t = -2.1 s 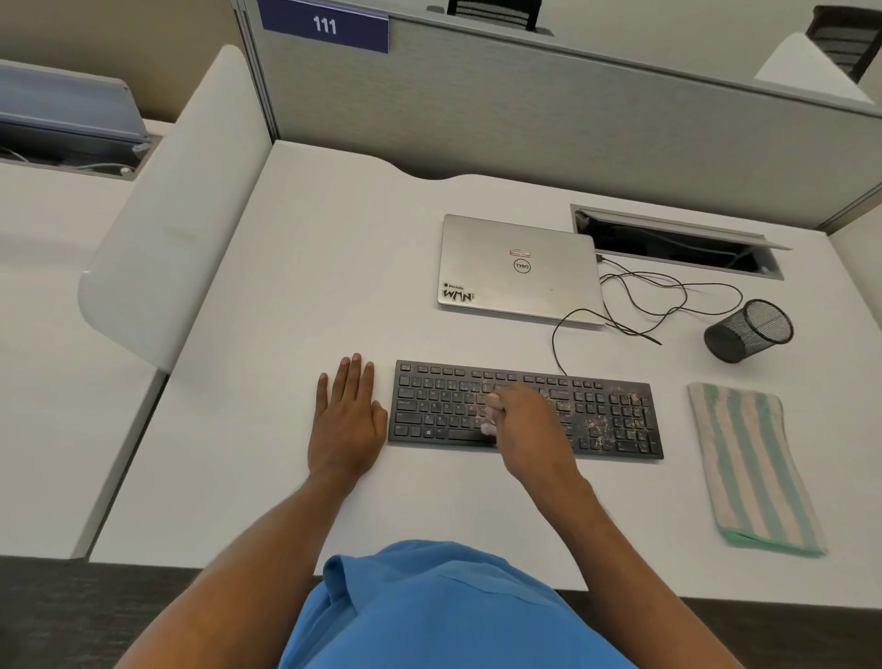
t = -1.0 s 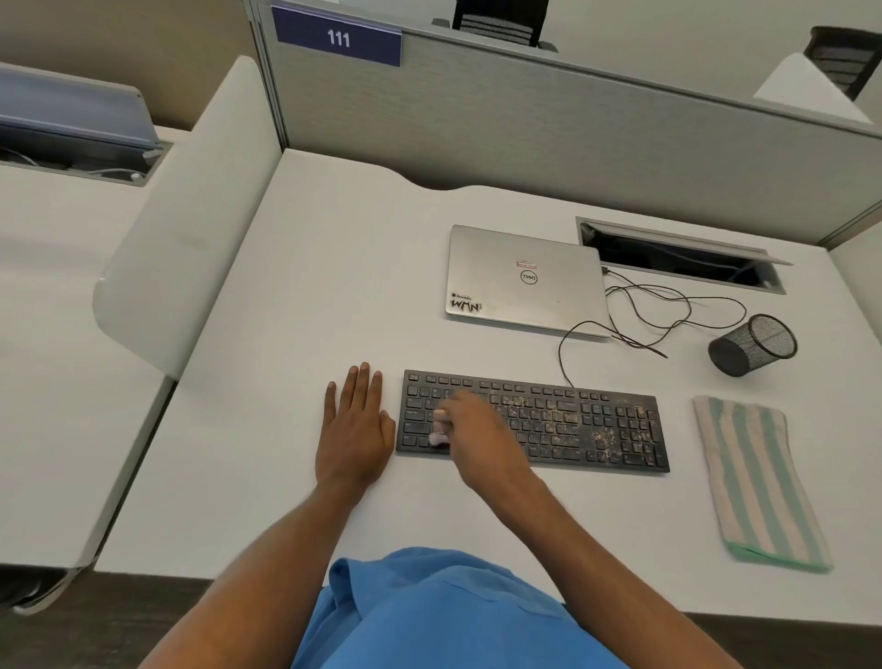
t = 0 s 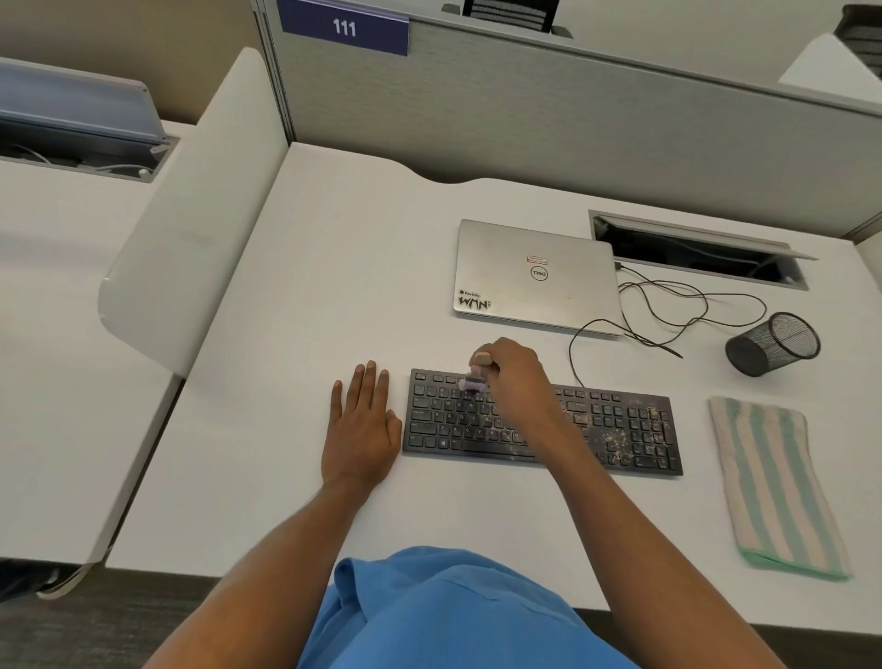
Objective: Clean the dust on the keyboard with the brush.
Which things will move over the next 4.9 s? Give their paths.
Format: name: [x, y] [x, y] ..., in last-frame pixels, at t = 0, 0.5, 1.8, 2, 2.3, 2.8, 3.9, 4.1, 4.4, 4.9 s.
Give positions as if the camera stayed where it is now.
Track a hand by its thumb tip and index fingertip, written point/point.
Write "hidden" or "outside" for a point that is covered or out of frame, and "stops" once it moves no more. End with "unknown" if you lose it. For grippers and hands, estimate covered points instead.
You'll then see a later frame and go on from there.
small wooden-handled paintbrush: [474, 381] [475, 384] [487, 388] [497, 389] [488, 391] [478, 395] [480, 405] [494, 412] [483, 406] [471, 402]
right hand: [492, 372]/[485, 383] [493, 358]/[494, 383] [497, 371]/[506, 385] [512, 363]/[516, 379] [507, 369]/[508, 389] [494, 374]/[485, 380] [489, 377]/[494, 394] [503, 372]/[506, 388] [490, 383]/[495, 398] [490, 386]/[491, 397]

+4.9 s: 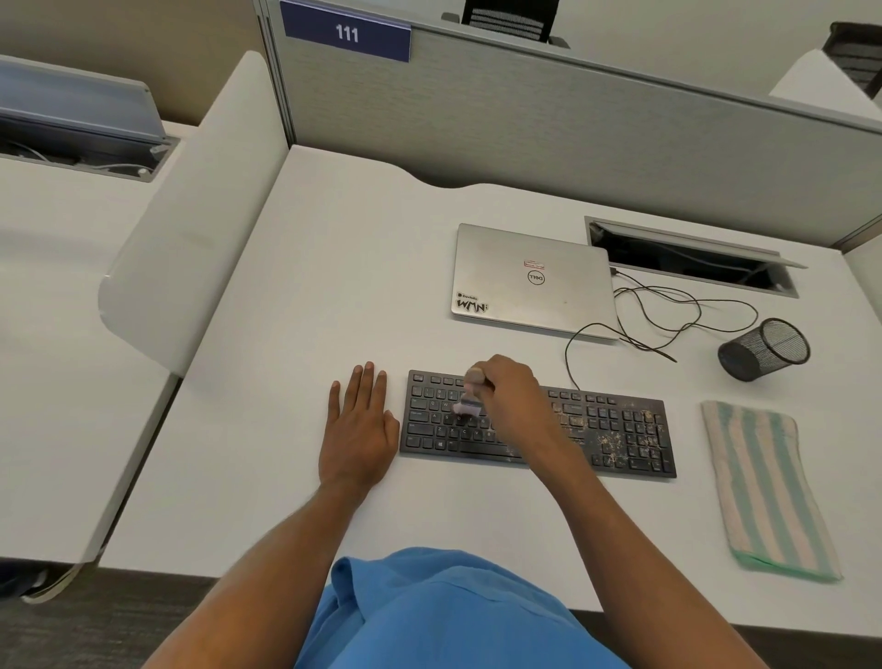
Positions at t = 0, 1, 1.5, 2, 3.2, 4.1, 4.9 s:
small wooden-handled paintbrush: [469, 403] [498, 408] [496, 412] [499, 412] [498, 400] [457, 423] [492, 418]
right hand: [488, 387]/[488, 398] [506, 375]/[512, 388] [504, 382]/[510, 393] [513, 377]/[513, 398] [509, 381]/[504, 397] [457, 402]/[449, 407] [505, 383]/[509, 401]

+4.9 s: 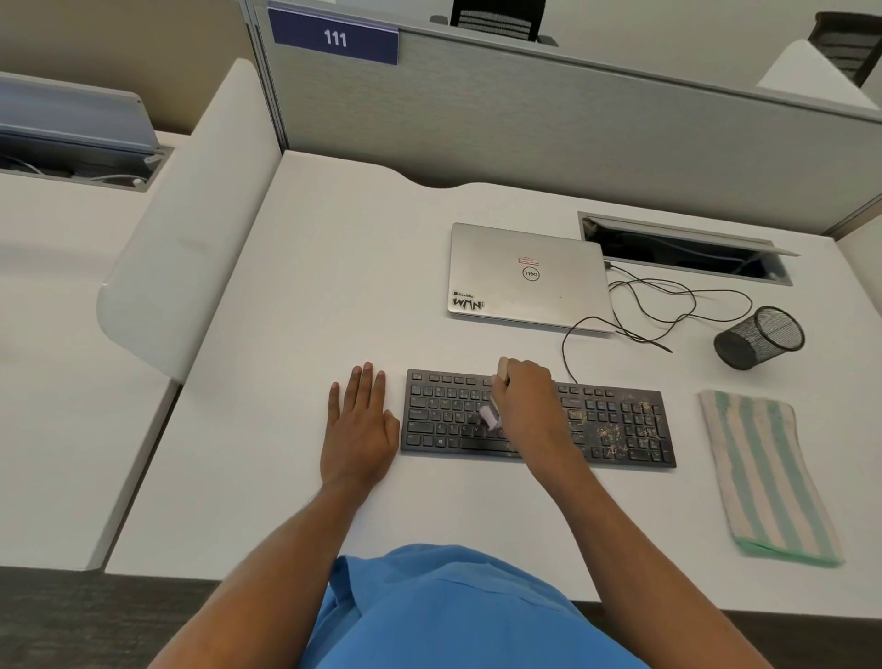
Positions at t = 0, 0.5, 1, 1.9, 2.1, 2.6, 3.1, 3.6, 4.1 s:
small wooden-handled paintbrush: [491, 412] [494, 428] [491, 430] [468, 404] [469, 405] [510, 399] [503, 414] [496, 416] [493, 425]
right hand: [502, 378]/[507, 395] [503, 385]/[506, 402] [501, 401]/[506, 410] [471, 388]/[457, 386] [478, 387]/[463, 384] [529, 372]/[530, 391] [518, 384]/[521, 406] [512, 387]/[517, 410] [505, 392]/[509, 416]

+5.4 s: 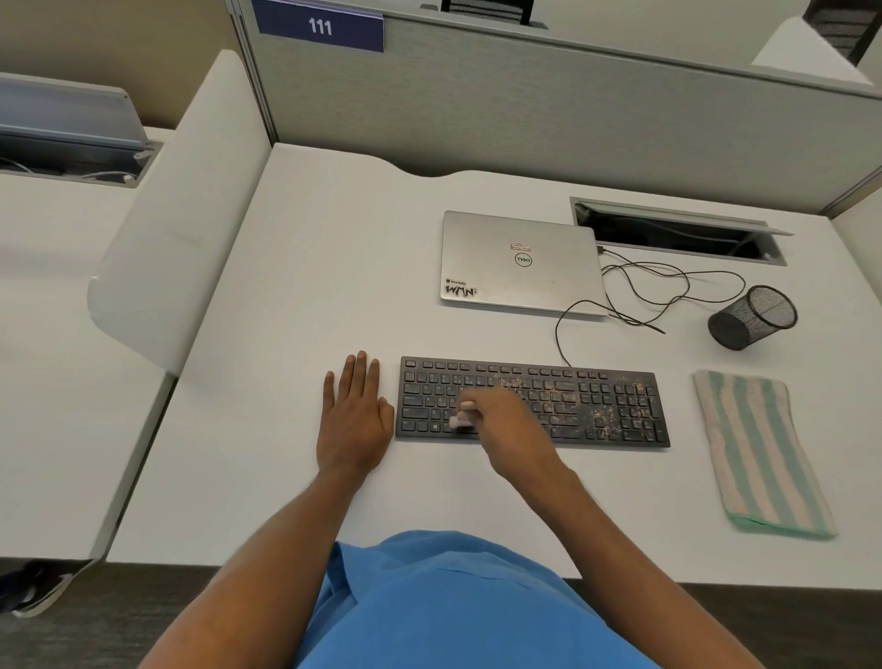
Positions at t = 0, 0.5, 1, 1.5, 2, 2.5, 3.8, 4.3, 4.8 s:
small wooden-handled paintbrush: [463, 418] [467, 417] [491, 402] [483, 404] [479, 404] [474, 373] [492, 400] stops
right hand: [477, 409]/[473, 425] [474, 410]/[466, 421] [494, 383]/[483, 390] [490, 386]/[487, 389] [484, 387]/[484, 389] [494, 357]/[493, 375] [509, 375]/[510, 396] [496, 383]/[489, 387] [494, 386]/[490, 387]

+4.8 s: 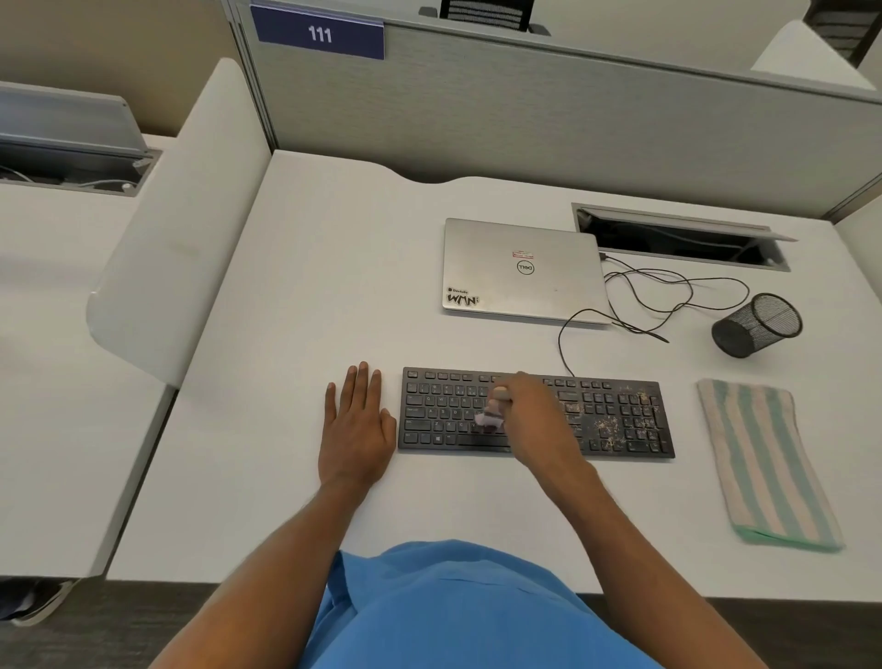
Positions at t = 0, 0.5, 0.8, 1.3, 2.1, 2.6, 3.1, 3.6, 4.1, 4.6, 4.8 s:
small wooden-handled paintbrush: [491, 415] [493, 410] [507, 395] [506, 417] [500, 392] [496, 414] [488, 412] [517, 410] [526, 395] [500, 363] [497, 366]
right hand: [497, 398]/[493, 400] [509, 373]/[510, 392] [529, 367]/[525, 389] [519, 388]/[520, 404] [523, 378]/[521, 403] [514, 390]/[518, 418] [500, 399]/[491, 399] [522, 395]/[511, 389] [548, 364]/[540, 374] [525, 348]/[523, 352] [516, 337]/[512, 355]

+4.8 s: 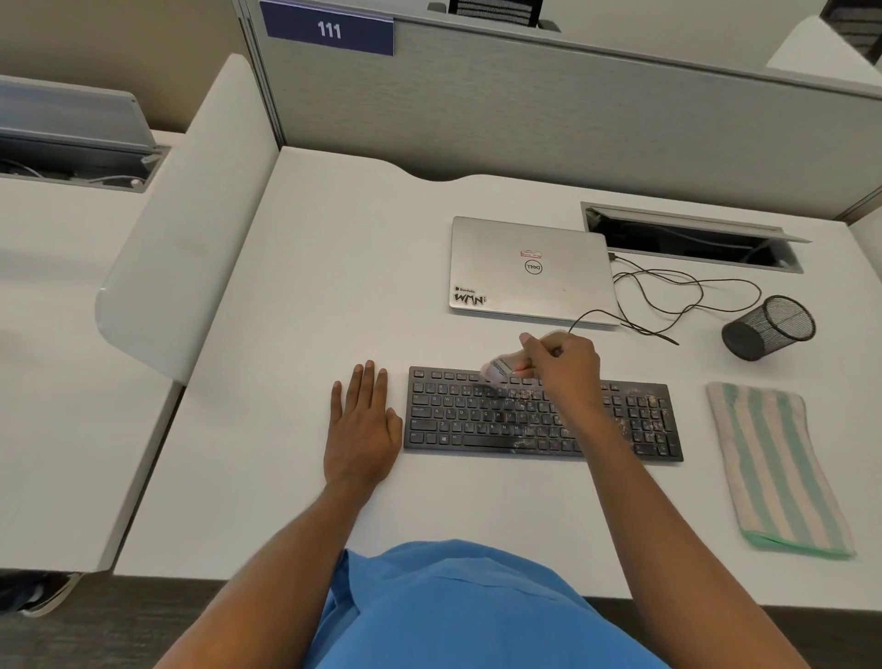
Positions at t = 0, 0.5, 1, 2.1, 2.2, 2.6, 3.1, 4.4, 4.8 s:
right hand: [524, 338]/[520, 356] [536, 353]/[532, 368] [525, 355]/[523, 365] [531, 336]/[527, 348] [518, 341]/[514, 351] [545, 342]/[543, 352] [536, 347]/[532, 359] [513, 349]/[513, 361] [528, 346]/[527, 360]

